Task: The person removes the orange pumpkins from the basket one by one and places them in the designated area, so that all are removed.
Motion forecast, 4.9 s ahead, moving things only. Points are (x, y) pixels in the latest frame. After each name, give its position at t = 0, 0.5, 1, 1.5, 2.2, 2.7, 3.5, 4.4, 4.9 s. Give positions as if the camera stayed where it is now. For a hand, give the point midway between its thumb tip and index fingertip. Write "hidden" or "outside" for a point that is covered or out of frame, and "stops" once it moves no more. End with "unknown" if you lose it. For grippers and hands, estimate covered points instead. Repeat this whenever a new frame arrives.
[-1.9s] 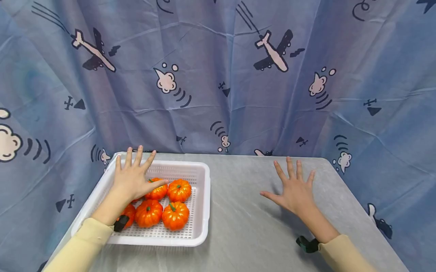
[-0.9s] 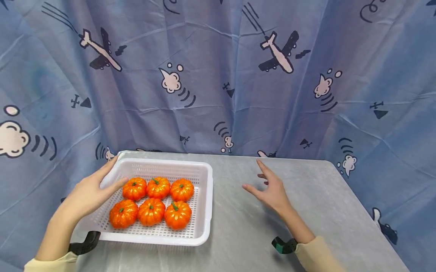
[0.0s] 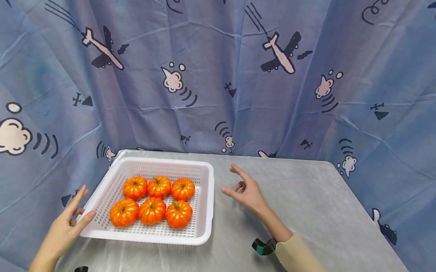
left hand: (100, 197) (106, 209) (107, 217) stops
right hand: (234, 176) (226, 175) (208, 166) (196, 156) (182, 166) (182, 178) (190, 193) (190, 193) (188, 185)

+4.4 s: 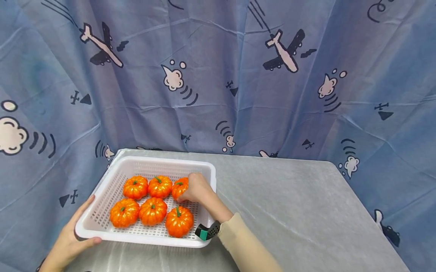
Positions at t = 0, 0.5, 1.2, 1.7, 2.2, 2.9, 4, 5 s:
small orange pumpkin: (182, 189) (181, 184) (199, 169) (221, 167) (234, 165) (231, 171) stops
right hand: (190, 194) (188, 185) (208, 168) (230, 166) (242, 164) (240, 171) (241, 171) (236, 157)

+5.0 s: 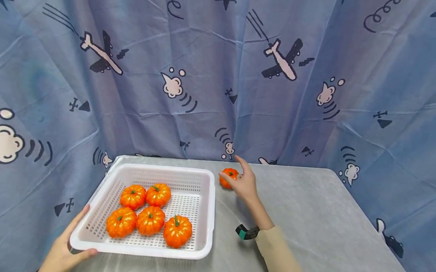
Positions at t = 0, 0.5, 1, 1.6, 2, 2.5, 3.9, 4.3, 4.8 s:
right hand: (235, 164) (215, 160) (197, 161) (171, 163) (166, 171) (168, 183) (170, 196) stops

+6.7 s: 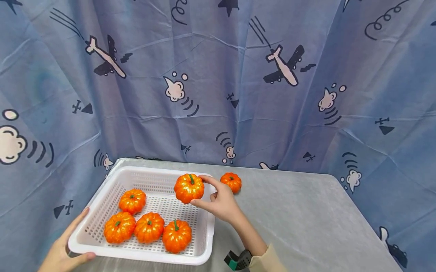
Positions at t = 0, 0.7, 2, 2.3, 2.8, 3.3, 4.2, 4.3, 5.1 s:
small orange pumpkin: (189, 188) (201, 183) (254, 177) (253, 181) (253, 185) stops
right hand: (201, 189) (214, 184) (264, 178) (264, 183) (263, 186) (263, 186) (265, 179) (264, 176) (234, 173)

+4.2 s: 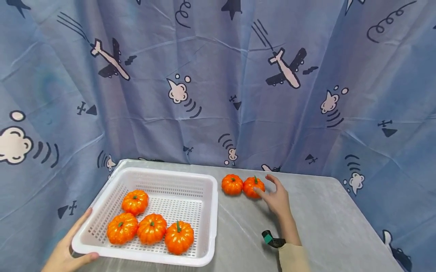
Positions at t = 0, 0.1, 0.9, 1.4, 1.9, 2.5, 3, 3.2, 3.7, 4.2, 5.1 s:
right hand: (267, 181) (267, 177) (237, 175) (222, 171) (206, 167) (171, 168) (156, 175) (150, 175) (144, 189) (146, 199) (148, 200)

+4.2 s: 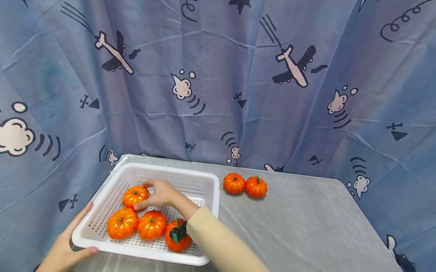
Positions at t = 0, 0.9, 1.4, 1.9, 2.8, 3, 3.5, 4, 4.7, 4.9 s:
small orange pumpkin: (136, 198) (136, 198) (135, 199) (135, 199) (133, 175) (132, 175) (137, 182) (153, 186) (191, 191) (206, 189)
right hand: (147, 195) (149, 196) (148, 197) (148, 198) (146, 176) (145, 175) (151, 181) (166, 186) (204, 191) (219, 191)

